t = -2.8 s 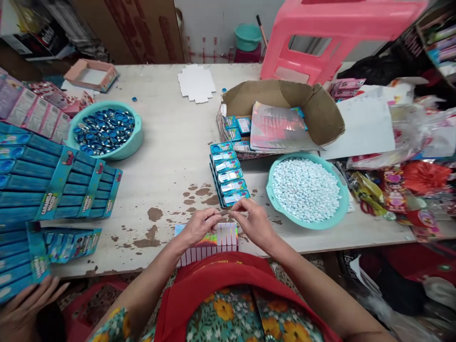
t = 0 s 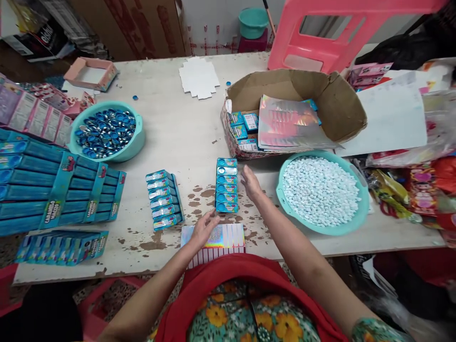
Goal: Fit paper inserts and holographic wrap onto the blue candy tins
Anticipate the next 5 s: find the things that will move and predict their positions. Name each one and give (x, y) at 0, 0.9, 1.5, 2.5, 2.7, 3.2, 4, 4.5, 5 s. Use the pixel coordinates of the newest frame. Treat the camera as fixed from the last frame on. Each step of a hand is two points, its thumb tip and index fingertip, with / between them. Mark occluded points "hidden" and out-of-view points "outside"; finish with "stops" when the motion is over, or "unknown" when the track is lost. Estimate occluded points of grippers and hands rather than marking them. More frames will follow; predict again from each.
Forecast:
holographic sticker sheet: (215, 242) (207, 252) (208, 250) stops
holographic sticker strip: hidden hidden (220, 235) (222, 208) stops
holographic sticker strip: hidden hidden hidden hidden hidden hidden (219, 228) (223, 198) (224, 199)
left hand: (217, 216)/(216, 210) (213, 230)/(214, 232) (220, 234)/(223, 229) (215, 206)/(215, 203) (214, 207)/(215, 204) (212, 230)/(210, 231) (218, 229)/(220, 226) (216, 198)/(217, 194) (209, 233)/(206, 232)

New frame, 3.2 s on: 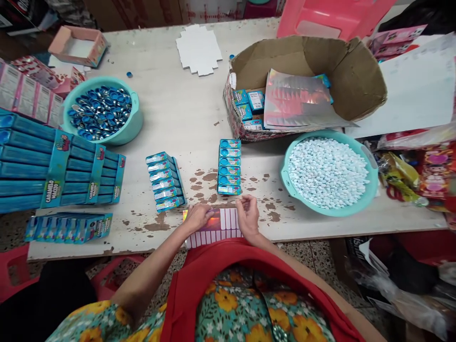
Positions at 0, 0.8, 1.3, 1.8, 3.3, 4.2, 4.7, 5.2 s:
holographic sticker strip: hidden (222, 206) (225, 179) stops
left hand: (214, 211)/(212, 212) (220, 209)/(222, 207) (218, 179)/(219, 176) (211, 214)/(208, 213) (219, 175)/(218, 174) (214, 197)/(211, 198) (197, 218)/(196, 221) (200, 209)/(201, 210)
right hand: (237, 201)/(240, 196) (225, 207)/(225, 210) (230, 178)/(234, 179) (228, 206)/(228, 202) (230, 173)/(230, 173) (245, 180)/(247, 176) (208, 219)/(205, 212) (211, 220)/(211, 222)

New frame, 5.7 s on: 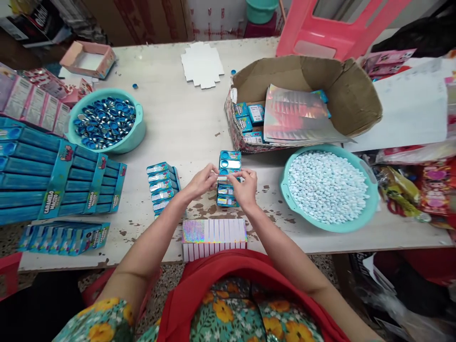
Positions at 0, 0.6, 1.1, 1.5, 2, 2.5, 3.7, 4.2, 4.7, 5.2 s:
holographic sticker strip: hidden hidden hidden hidden (221, 184) (227, 162) stops
left hand: (218, 179)/(219, 177) (217, 191)/(222, 183) (193, 230)/(192, 235) (193, 226)/(193, 231) (215, 188)/(215, 189) (221, 166)/(220, 165) (188, 223)/(190, 226) (195, 223)/(197, 220) (182, 229)/(184, 227) (185, 230)/(183, 226)
right hand: (230, 176)/(233, 179) (239, 172)/(243, 172) (206, 235)/(202, 227) (205, 244)/(203, 241) (226, 182)/(228, 185) (232, 162)/(240, 159) (202, 235)/(201, 237) (211, 230)/(212, 232) (215, 229)/(218, 222) (195, 234)/(196, 221)

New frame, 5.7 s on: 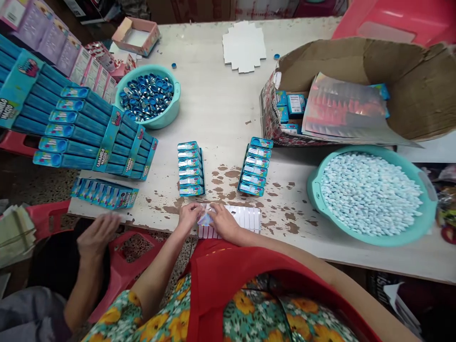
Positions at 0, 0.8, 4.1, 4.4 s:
tall stack of blue candy tins: (82, 133) (82, 133) (90, 146) (107, 145)
holographic sticker strip: (205, 218) (252, 157) hidden hidden
left hand: (202, 206)/(202, 208) (247, 155)/(248, 153) (111, 171)/(112, 178) (134, 173)/(130, 175)
right hand: (210, 222)/(207, 213) (260, 157)/(261, 160) (140, 133)/(143, 136) (158, 132)/(157, 137)

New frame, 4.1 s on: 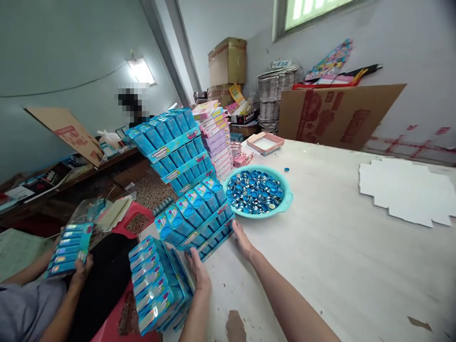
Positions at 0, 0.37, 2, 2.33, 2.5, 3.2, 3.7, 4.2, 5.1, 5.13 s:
tall stack of blue candy tins: (194, 217) (204, 230) hidden hidden hidden hidden hidden hidden hidden hidden
left hand: (189, 244)/(183, 243) (204, 267)/(198, 257) unknown
right hand: (234, 221)/(232, 218) (254, 239)/(246, 234) unknown

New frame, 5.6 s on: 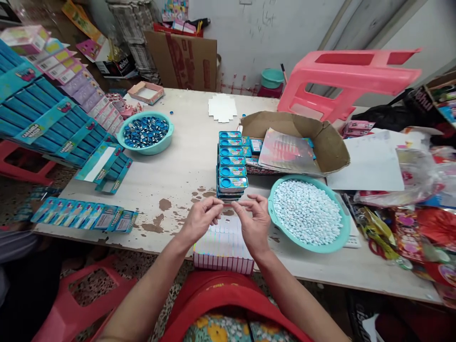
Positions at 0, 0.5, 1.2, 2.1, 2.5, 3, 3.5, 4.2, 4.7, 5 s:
holographic sticker sheet: (224, 245) (224, 245) (229, 240) (220, 244) (219, 252) (222, 245) (218, 244) (231, 249) (215, 249) (217, 249)
holographic sticker strip: (229, 203) (231, 182) (236, 181) stops
left hand: (224, 206)/(224, 206) (220, 182)/(219, 180) (206, 225)/(207, 231) (194, 233)/(192, 229) (200, 236)/(199, 225) (231, 235)/(232, 237) (230, 234)/(228, 233) (235, 239)/(232, 233) (222, 236)/(225, 232) (222, 236)/(218, 239)
right hand: (236, 203)/(237, 205) (237, 180)/(249, 175) (251, 239)/(251, 238) (245, 234)/(244, 219) (233, 234)/(233, 232) (242, 235)/(243, 231) (244, 229)/(245, 233) (245, 233)/(246, 236) (228, 238)/(228, 237) (231, 236)/(232, 238)

